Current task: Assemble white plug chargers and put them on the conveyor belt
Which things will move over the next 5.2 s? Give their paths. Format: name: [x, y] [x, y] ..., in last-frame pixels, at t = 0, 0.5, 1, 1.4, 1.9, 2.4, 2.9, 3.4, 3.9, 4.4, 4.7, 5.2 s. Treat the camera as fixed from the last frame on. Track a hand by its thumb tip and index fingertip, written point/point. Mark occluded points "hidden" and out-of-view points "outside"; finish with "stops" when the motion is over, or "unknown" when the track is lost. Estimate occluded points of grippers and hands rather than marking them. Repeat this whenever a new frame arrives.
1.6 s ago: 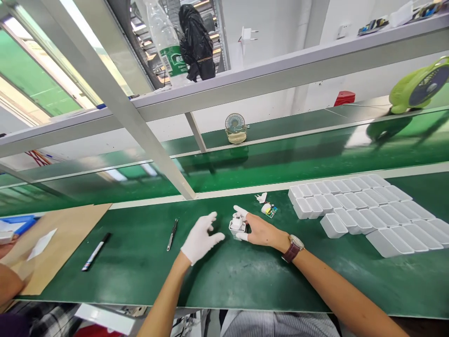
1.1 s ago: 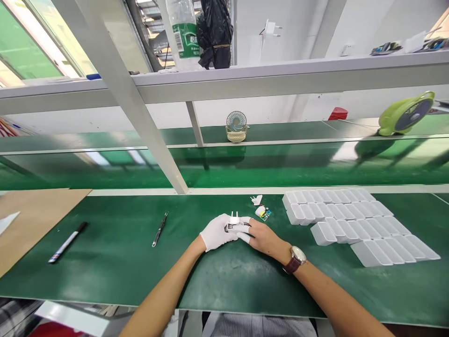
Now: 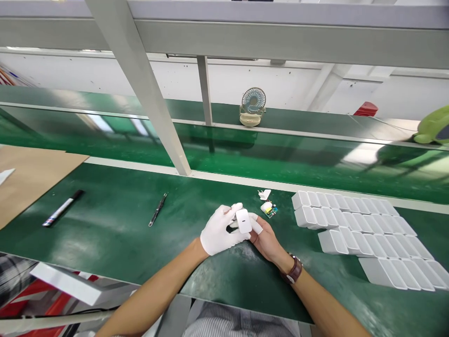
left hand: [245, 234]/[240, 205] [243, 233]/[241, 205] [242, 233]/[242, 206] [240, 229]/[240, 203] [238, 228]/[239, 202] [242, 232]/[243, 206] [240, 230]/[242, 206] [239, 228]/[241, 205] [239, 227]/[239, 204] [242, 226]/[239, 227] [247, 232]/[236, 238] [250, 237]/[238, 242]
right hand: [249, 219]/[242, 217] [249, 219]/[242, 216] [250, 220]/[243, 216] [250, 221]/[239, 218] [246, 221]/[238, 219] [246, 221]/[239, 215] [246, 221]/[239, 214] [247, 221]/[239, 213] [243, 233]/[244, 206] [256, 215]/[245, 212] [258, 212]/[249, 206] [257, 212]/[249, 206]

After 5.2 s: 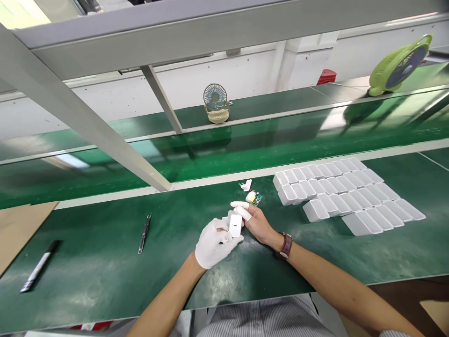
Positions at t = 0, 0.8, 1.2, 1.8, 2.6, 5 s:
white charger housing: [236, 225] [231, 224] [228, 225] [226, 228] [224, 228] [211, 206]
circuit board with white plug cap: hidden [216, 209] hidden hidden hidden [203, 202]
left hand: [238, 235]/[228, 244] [218, 227]/[222, 215] [212, 224]/[221, 213] stops
right hand: [238, 209]/[231, 204] [229, 232]/[228, 212] [228, 238]/[227, 225] [230, 237]/[225, 217] [229, 236]/[225, 215] [230, 231]/[221, 218]

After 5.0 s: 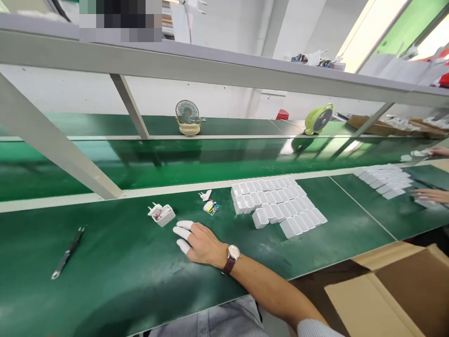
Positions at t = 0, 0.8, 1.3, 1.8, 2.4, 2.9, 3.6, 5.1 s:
white charger housing: [166, 217] [166, 217] [169, 220] [182, 231] [177, 233] [178, 237] [181, 235] [186, 226]
circuit board with white plug cap: [156, 212] [156, 212] [160, 217] [173, 240] [170, 221] [175, 222] hidden hidden
right hand: [182, 246]/[175, 231] [184, 248]/[174, 234] [188, 240]/[183, 224] [191, 235]/[188, 218] [187, 241]/[182, 226] [187, 241]/[183, 227] [186, 242]/[182, 228] [186, 242]/[189, 227]

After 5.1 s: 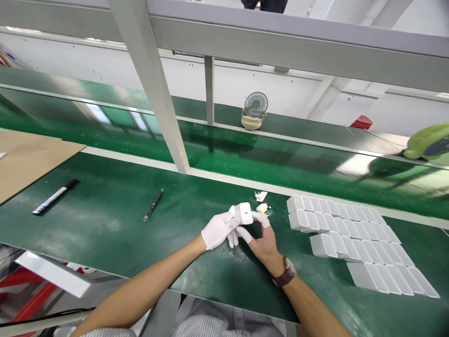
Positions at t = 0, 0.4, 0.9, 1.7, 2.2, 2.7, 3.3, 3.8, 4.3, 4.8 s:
white charger housing: [244, 213] [245, 214] [245, 213] [244, 214] [245, 215] [238, 215] [235, 214] [234, 220] [234, 220] [237, 211]
circuit board with white plug cap: hidden hidden hidden hidden hidden [242, 200] [234, 208] [234, 208] [238, 209] [242, 209]
left hand: [240, 216]/[244, 225] [243, 220]/[247, 226] [244, 221]/[248, 227] [242, 219]/[241, 229] [241, 219]/[239, 230] [239, 217]/[243, 215] [240, 221]/[237, 202] [233, 210]/[231, 198] [234, 207]/[236, 206] [228, 210]/[236, 193]
right hand: [242, 228]/[248, 216] [244, 227]/[250, 215] [245, 228]/[251, 214] [244, 228]/[249, 214] [246, 226]/[249, 215] [249, 228]/[241, 220] [246, 227]/[239, 218] [244, 227]/[240, 217] [245, 226]/[240, 217] [238, 223]/[251, 198]

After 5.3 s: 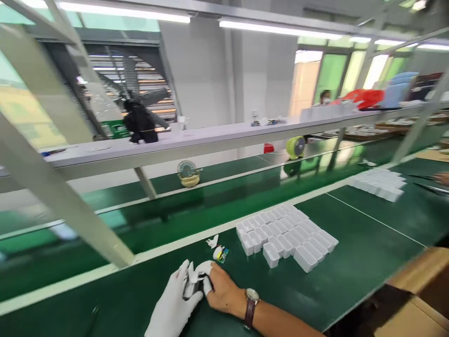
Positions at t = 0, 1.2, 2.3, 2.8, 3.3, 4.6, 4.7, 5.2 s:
white charger housing: [192, 286] [189, 309] [189, 309] [189, 309] [192, 295] outside outside outside
circuit board with white plug cap: [192, 276] [194, 293] [194, 293] [194, 293] [197, 280] outside outside outside
blue-handled pliers: [17, 173] [17, 173] hidden hidden [86, 247] [236, 322] [235, 329] outside
right hand: [209, 284]/[196, 274] [212, 294]/[206, 279] unknown

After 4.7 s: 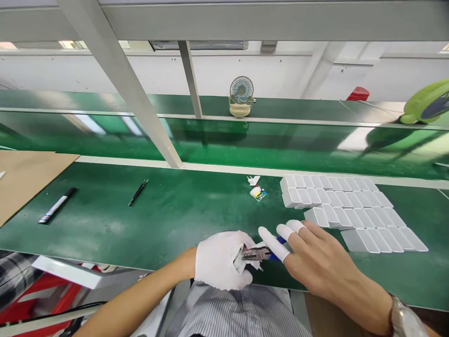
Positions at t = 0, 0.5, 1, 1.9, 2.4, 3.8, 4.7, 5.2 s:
white charger housing: [240, 261] [244, 265] [245, 271] [248, 273] [250, 275] [257, 255] [210, 226] [210, 226]
circuit board with white plug cap: [251, 259] [255, 263] [257, 269] [259, 273] [261, 274] [267, 287] [257, 227] hidden
blue-handled pliers: [269, 253] [267, 257] [264, 263] [265, 266] [266, 269] [301, 271] [276, 233] hidden
left hand: [248, 275]/[248, 271] [254, 289]/[257, 261] [255, 300]/[259, 264] [259, 299]/[263, 268] [263, 306]/[264, 273] [242, 328]/[256, 281] [161, 188]/[216, 182] [159, 186]/[216, 175]
right hand: [286, 246]/[263, 231] [287, 259]/[271, 244] [281, 263]/[283, 266] [283, 270]/[290, 276] [285, 269]/[282, 268] [323, 261]/[323, 273] [290, 234]/[283, 230] unknown

